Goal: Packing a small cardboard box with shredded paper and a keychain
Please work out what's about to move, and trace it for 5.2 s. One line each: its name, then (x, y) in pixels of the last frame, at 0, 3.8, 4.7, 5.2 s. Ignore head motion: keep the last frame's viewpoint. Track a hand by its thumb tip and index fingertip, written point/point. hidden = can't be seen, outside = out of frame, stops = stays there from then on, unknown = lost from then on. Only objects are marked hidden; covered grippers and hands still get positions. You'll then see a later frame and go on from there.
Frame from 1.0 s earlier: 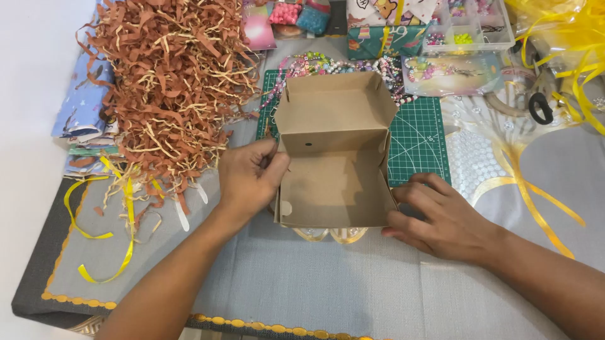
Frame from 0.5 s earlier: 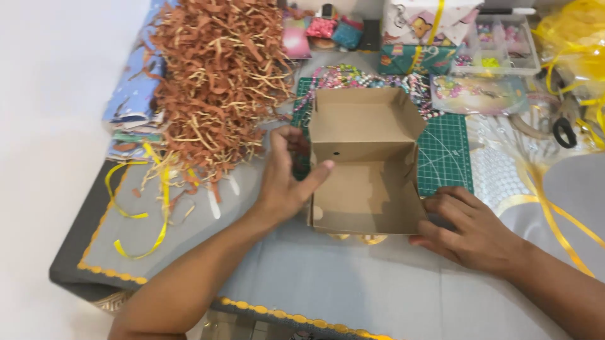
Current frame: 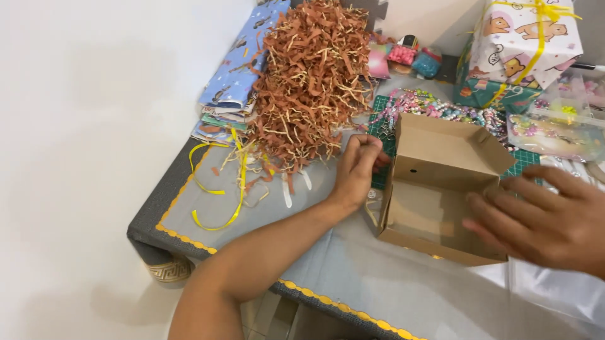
large handful of brown and cream shredded paper: hidden hidden (494, 200) (485, 219)
left hand: (379, 144)/(378, 145) (318, 138)/(307, 119) (444, 178)/(459, 160) (472, 226)/(480, 191)

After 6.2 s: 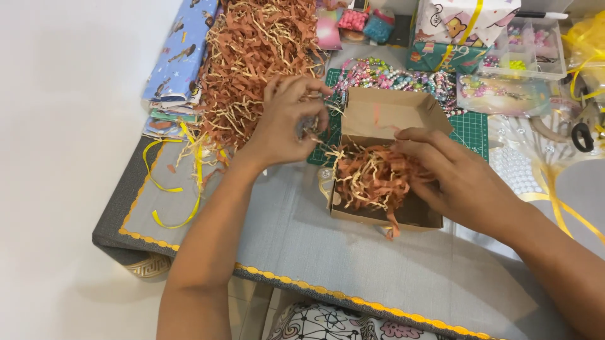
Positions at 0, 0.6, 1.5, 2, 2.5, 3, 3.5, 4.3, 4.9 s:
large handful of brown and cream shredded paper: (378, 178) (378, 182) (372, 187) (372, 187) (372, 187) (372, 187) (372, 187) (372, 187) (365, 186)
small tuft of brown and cream shredded paper: hidden hidden hidden hidden (301, 113) (296, 94) (339, 67) (394, 147) hidden
left hand: (310, 134)/(320, 130) (331, 151)/(342, 96) (298, 90)/(298, 95) (322, 113)/(306, 79) (296, 115)/(297, 101) (270, 100)/(279, 71) (221, 88)/(226, 64) (247, 102)/(228, 65) (308, 158)/(318, 145)
right hand: (413, 180)/(396, 149) (425, 171)/(408, 154) (402, 153)/(395, 141) (322, 126)/(322, 104) (336, 98)/(341, 108) (326, 92)/(314, 75) (358, 51)/(354, 65) (394, 111)/(378, 128) (355, 182)/(366, 167)

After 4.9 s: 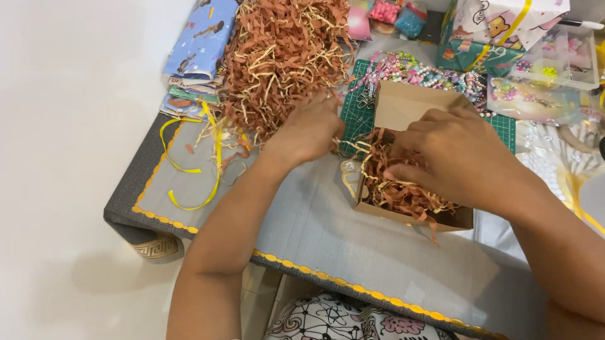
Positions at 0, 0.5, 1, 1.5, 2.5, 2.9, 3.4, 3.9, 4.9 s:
large handful of brown and cream shredded paper: (405, 179) (418, 179) (400, 183) (420, 171) (427, 182) (414, 181) (439, 153) (461, 147) (437, 159)
left hand: (330, 148)/(342, 136) (391, 131)/(409, 106) (334, 160)/(334, 146) (362, 157)/(407, 154) (389, 181)/(390, 170) (393, 171)/(401, 143) (387, 152)/(381, 133) (404, 183)/(416, 129) (396, 130)/(400, 122)
right hand: (387, 174)/(398, 160) (411, 143)/(415, 121) (419, 207)/(396, 173) (443, 168)/(447, 151) (442, 171)/(433, 170) (425, 188)/(428, 173) (485, 156)/(495, 142) (495, 155)/(498, 147) (434, 175)/(442, 137)

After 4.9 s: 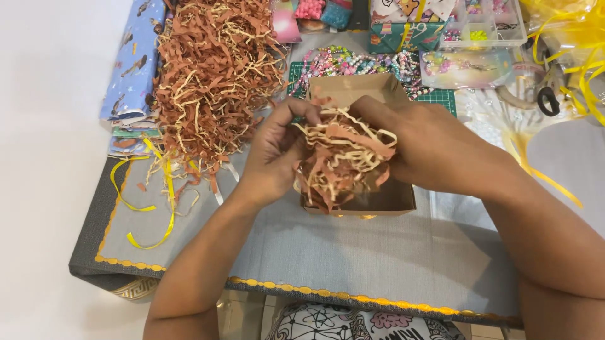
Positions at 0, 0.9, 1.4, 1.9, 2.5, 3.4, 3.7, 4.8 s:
large handful of brown and cream shredded paper: (344, 158) (353, 133) (354, 145) (360, 134) (359, 145) (345, 151) (373, 153) (359, 165)
left hand: (312, 133)/(312, 125) (334, 165)/(321, 114) (313, 153)/(317, 120) (298, 144)/(304, 109) (346, 177)/(319, 99) (317, 168)/(328, 128) (352, 192)/(335, 129) (325, 174)/(334, 137)
right hand: (369, 166)/(367, 128) (394, 139)/(402, 142) (414, 142)/(396, 111) (429, 134)/(416, 115) (374, 148)/(376, 127) (398, 147)/(388, 139) (409, 137)/(392, 105) (439, 179)/(416, 123)

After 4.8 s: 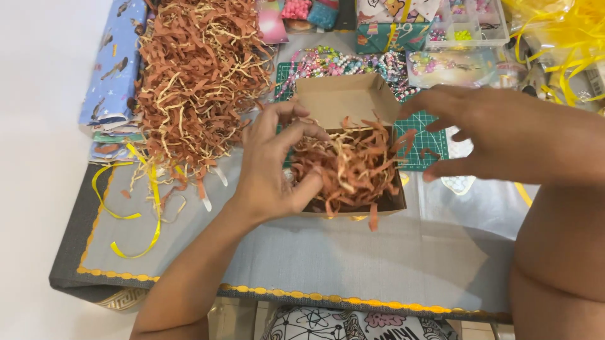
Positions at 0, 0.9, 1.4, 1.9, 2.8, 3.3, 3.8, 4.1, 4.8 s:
large handful of brown and cream shredded paper: (350, 166) (354, 168) (354, 167) (337, 181) (350, 142) (344, 170) (339, 180) stops
left hand: (316, 176)/(324, 139) (316, 160)/(325, 130) (335, 177)/(338, 157) (327, 160)/(319, 142) (312, 172)/(316, 134) (317, 172)/(321, 121) (306, 136)/(298, 102) (283, 131)/(285, 109) (264, 263)/(284, 231)
right hand: (429, 179)/(405, 123) (431, 159)/(438, 158) (401, 120)/(406, 121) (352, 180)/(325, 173) (390, 143)/(370, 115) (385, 201)/(373, 182) (352, 131)/(350, 105) (365, 82)/(360, 75) (325, 110)/(328, 103)

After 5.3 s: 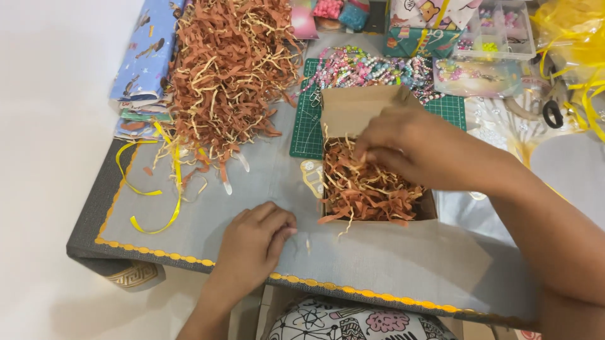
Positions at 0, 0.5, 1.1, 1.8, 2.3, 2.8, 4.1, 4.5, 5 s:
small brown cardboard box: (376, 155) (391, 129) (390, 126) (398, 132) stops
large handful of brown and cream shredded paper: (371, 184) (387, 144) (375, 146) (394, 136) (395, 153) (409, 139) (394, 150) (389, 156) (393, 164)
left hand: (289, 227)/(291, 230) (362, 147)/(362, 146) (347, 159)/(347, 121) (343, 134)/(348, 126) (347, 141)/(363, 136) (392, 175)/(405, 96) (361, 172)/(390, 121) (349, 164)/(361, 154) (367, 171)/(366, 163)
right hand: (372, 154)/(358, 158) (376, 196)/(376, 179) (382, 174)/(393, 151) (426, 158)/(428, 130) (418, 155)/(422, 142) (449, 120)/(455, 110) (430, 156)/(415, 145) (427, 169)/(413, 158) (443, 143)/(440, 138)

